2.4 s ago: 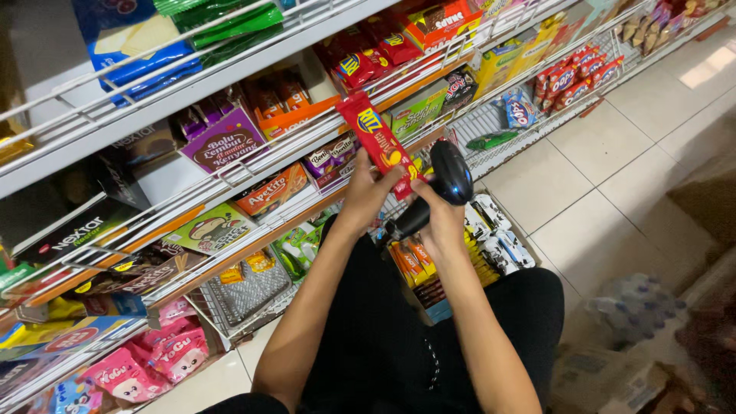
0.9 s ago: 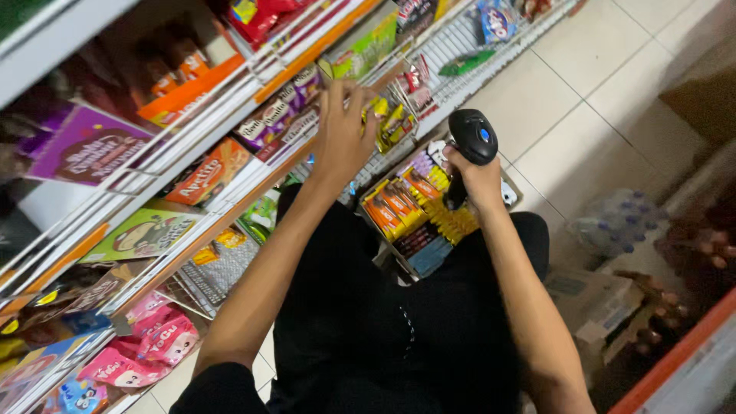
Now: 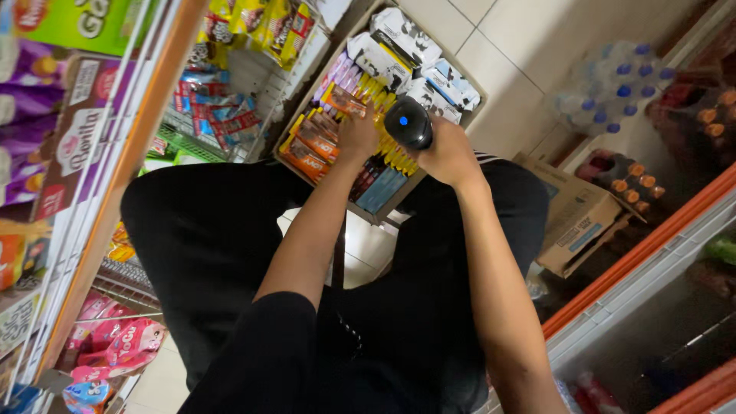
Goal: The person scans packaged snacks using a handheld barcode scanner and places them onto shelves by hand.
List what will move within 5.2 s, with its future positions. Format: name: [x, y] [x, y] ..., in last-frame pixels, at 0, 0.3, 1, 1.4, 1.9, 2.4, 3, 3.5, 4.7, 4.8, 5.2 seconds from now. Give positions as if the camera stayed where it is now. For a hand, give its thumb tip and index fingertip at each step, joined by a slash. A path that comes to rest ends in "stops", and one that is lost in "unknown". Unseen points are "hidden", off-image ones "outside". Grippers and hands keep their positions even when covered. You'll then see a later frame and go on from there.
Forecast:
black handheld barcode scanner: [408, 124] [410, 122] [382, 151] [294, 265] [95, 314] outside outside outside [304, 228] [316, 217] [365, 180]
orange and yellow snack bar: [344, 101] [346, 103] [332, 135] [231, 224] outside outside outside hidden hidden hidden hidden
left hand: [370, 126]/[368, 102] [377, 114]/[367, 105] [331, 163]/[314, 113] [258, 257]/[197, 190] outside outside outside outside outside outside outside
right hand: [405, 148]/[415, 121] [412, 150]/[418, 122] [409, 174]/[394, 139] [333, 288]/[295, 251] [63, 364]/[45, 288] outside outside outside [294, 260]/[287, 246] [299, 249]/[297, 236] [347, 215]/[346, 198]

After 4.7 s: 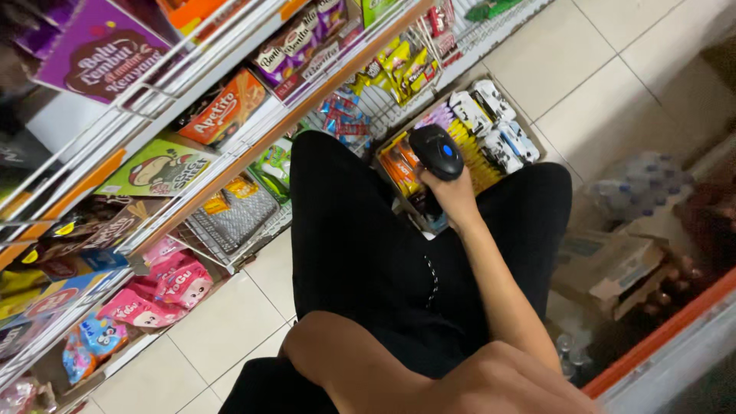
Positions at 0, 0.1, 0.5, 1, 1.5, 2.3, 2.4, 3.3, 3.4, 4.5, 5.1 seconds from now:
black handheld barcode scanner: [436, 152] [444, 147] [482, 128] [472, 126] [465, 129] [466, 119] [466, 126] [472, 232] [459, 245] [431, 239] [403, 143]
orange and yellow snack bar: hidden hidden [422, 143] [422, 143] [417, 146] [428, 135] [427, 129] [384, 174] [372, 192] [370, 194] [330, 121]
left hand: outside/[590, 412] outside [453, 174]/[471, 189] [421, 145]/[417, 128] [418, 157]/[414, 147] [418, 140]/[410, 124] [414, 140]/[408, 125] [380, 199]/[366, 171] [371, 220]/[355, 190] [381, 220]/[353, 190] [346, 122]/[333, 95]
right hand: [421, 174]/[419, 164] [425, 168]/[426, 161] [463, 149]/[465, 139] [470, 142]/[477, 127] [465, 145]/[469, 126] [468, 137]/[470, 118] [476, 147]/[472, 120] [489, 258]/[488, 217] [475, 267]/[477, 229] [448, 256]/[446, 228] [379, 155]/[380, 139]

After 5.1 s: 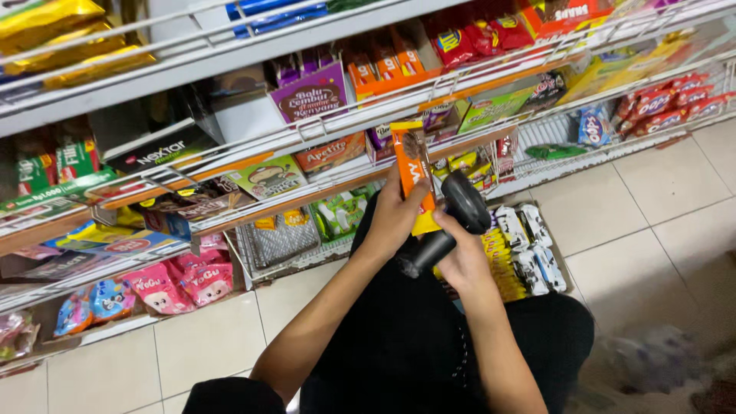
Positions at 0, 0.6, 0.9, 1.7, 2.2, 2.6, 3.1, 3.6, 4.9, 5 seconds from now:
black handheld barcode scanner: [459, 212] [485, 153] [487, 172] [514, 250] [501, 237] [500, 236] [502, 234] [499, 234] [489, 256] [481, 259]
orange and yellow snack bar: [414, 175] [410, 42] [403, 49] hidden hidden hidden hidden hidden hidden hidden
left hand: [425, 180]/[420, 159] [420, 50]/[411, 17] [406, 71]/[406, 54] [474, 243]/[472, 232] [442, 258]/[440, 245] [439, 253]/[439, 245] [442, 255]/[439, 245] [442, 243]/[431, 241] [437, 231]/[438, 197] [425, 235]/[425, 200]
right hand: [437, 213]/[441, 202] [459, 155]/[466, 149] [461, 175]/[466, 167] [500, 262]/[506, 256] [492, 249]/[500, 241] [492, 247]/[500, 240] [492, 245]/[501, 234] [491, 248]/[499, 236] [495, 272]/[496, 249] [492, 283]/[493, 252]

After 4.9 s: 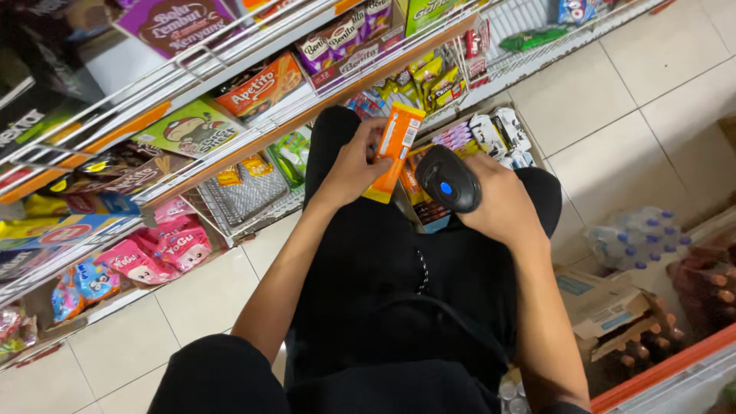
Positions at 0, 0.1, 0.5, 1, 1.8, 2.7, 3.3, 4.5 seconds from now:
black handheld barcode scanner: [447, 179] [438, 185] [420, 176] [426, 90] [477, 98] [478, 104] [515, 122] [505, 168]
orange and yellow snack bar: [394, 151] [386, 152] [357, 154] [330, 38] outside outside hidden hidden
left hand: [393, 161]/[390, 121] [381, 166]/[376, 127] [363, 142]/[378, 119] [356, 66]/[319, 18] outside outside [417, 65]/[413, 30] [452, 182]/[452, 173]
right hand: [456, 196]/[455, 171] [451, 209]/[449, 174] [390, 195]/[393, 172] [389, 104]/[400, 88] [443, 106]/[453, 97] [441, 112]/[453, 102] [489, 142]/[490, 134] [488, 178]/[488, 178]

